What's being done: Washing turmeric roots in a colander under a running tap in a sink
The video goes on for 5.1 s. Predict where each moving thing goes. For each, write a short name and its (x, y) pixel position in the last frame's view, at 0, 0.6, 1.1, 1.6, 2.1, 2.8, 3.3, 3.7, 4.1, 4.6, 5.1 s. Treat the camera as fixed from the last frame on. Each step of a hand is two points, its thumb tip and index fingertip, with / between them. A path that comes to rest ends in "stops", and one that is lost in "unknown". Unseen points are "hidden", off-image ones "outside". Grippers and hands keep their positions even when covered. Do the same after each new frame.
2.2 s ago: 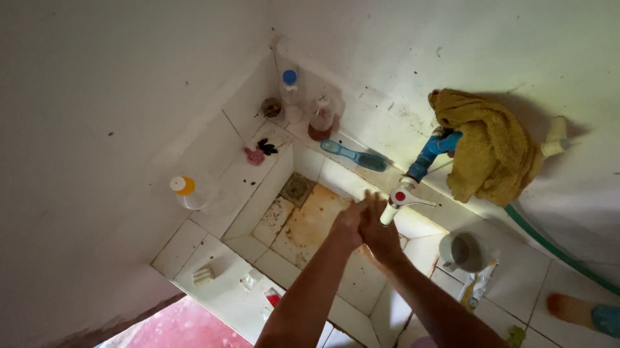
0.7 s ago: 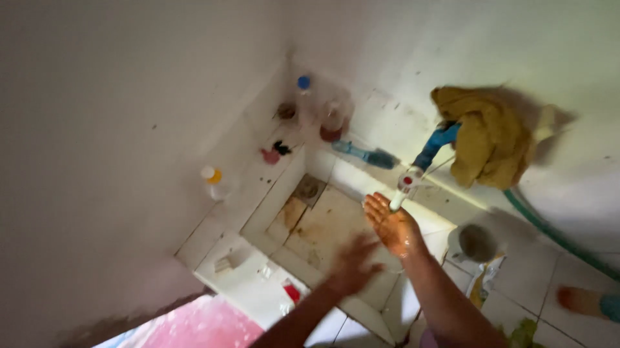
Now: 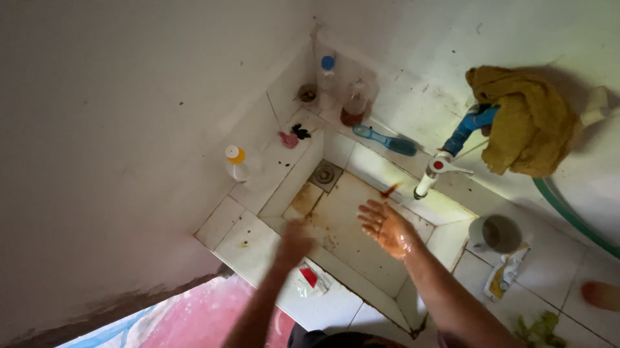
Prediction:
blue scrubbing brush: (385, 140) (385, 140) (385, 140) (385, 140) (385, 140) (385, 177) (367, 191) (357, 180) (373, 206) (385, 205) (341, 201)
left hand: (311, 243)/(305, 229) (382, 213)/(374, 208) (269, 233)/(258, 223) (287, 290)/(297, 284) (274, 238)/(277, 224) (381, 188)/(390, 165) (357, 215)/(372, 183) (353, 195)/(367, 175) (374, 215)/(377, 195) (383, 212)/(382, 196) (350, 195)/(354, 195)
right hand: (384, 202)/(370, 201) (388, 202)/(359, 201) (385, 201)/(387, 220) (374, 202)/(355, 193) (376, 198)/(350, 194) (410, 193)/(396, 190) (402, 183)/(378, 178) (390, 190)/(369, 187) (372, 224)/(367, 205) (376, 215)/(390, 198) (364, 252)/(357, 248)

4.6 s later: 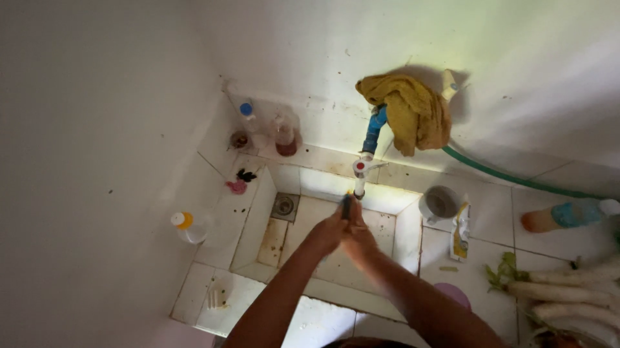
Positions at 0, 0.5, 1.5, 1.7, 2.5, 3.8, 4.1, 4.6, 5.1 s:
blue scrubbing brush: (345, 215) (306, 226) (329, 218) (334, 213) (346, 206) (320, 210) (321, 219) (327, 213) (325, 209)
left hand: (345, 222)/(341, 208) (311, 218)/(315, 216) (339, 219)/(323, 225) (348, 204)/(324, 218) (339, 216)/(336, 201) (347, 201)/(342, 183) (352, 214)/(337, 195) (358, 206)/(343, 189) (356, 203)/(340, 196)
right hand: (341, 227)/(347, 207) (343, 265)/(337, 264) (345, 259)/(350, 258) (348, 254)/(352, 253) (360, 238)/(358, 235) (348, 211)/(338, 206) (341, 223)/(332, 223) (356, 213)/(348, 206) (348, 208)/(351, 216)

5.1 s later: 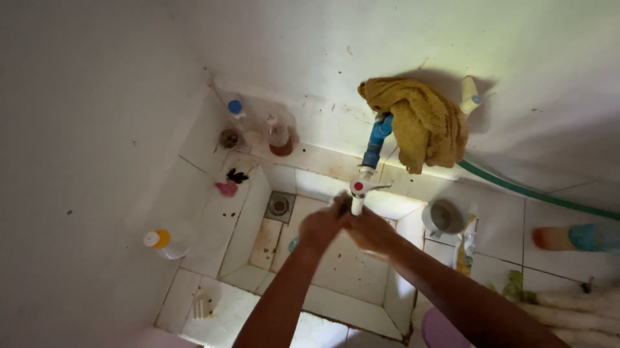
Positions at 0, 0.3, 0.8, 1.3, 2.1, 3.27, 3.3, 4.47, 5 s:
blue scrubbing brush: (321, 224) (320, 224) (225, 295) (201, 299) (333, 260) (328, 271) (329, 265) (324, 263) (353, 243)
left hand: (355, 218)/(338, 207) (353, 219)/(342, 201) (240, 298)/(223, 291) (208, 310)/(185, 288) (346, 258)/(339, 255) (339, 259)/(341, 256) (336, 259)/(335, 250) (332, 247)/(336, 246) (348, 261)/(342, 235)
right hand: (346, 221)/(349, 229) (349, 229)/(351, 235) (338, 202)/(336, 193) (329, 229)/(319, 199) (331, 256)/(331, 209) (341, 234)/(340, 194) (344, 230)/(338, 196) (334, 233)/(329, 212) (351, 243)/(344, 225)

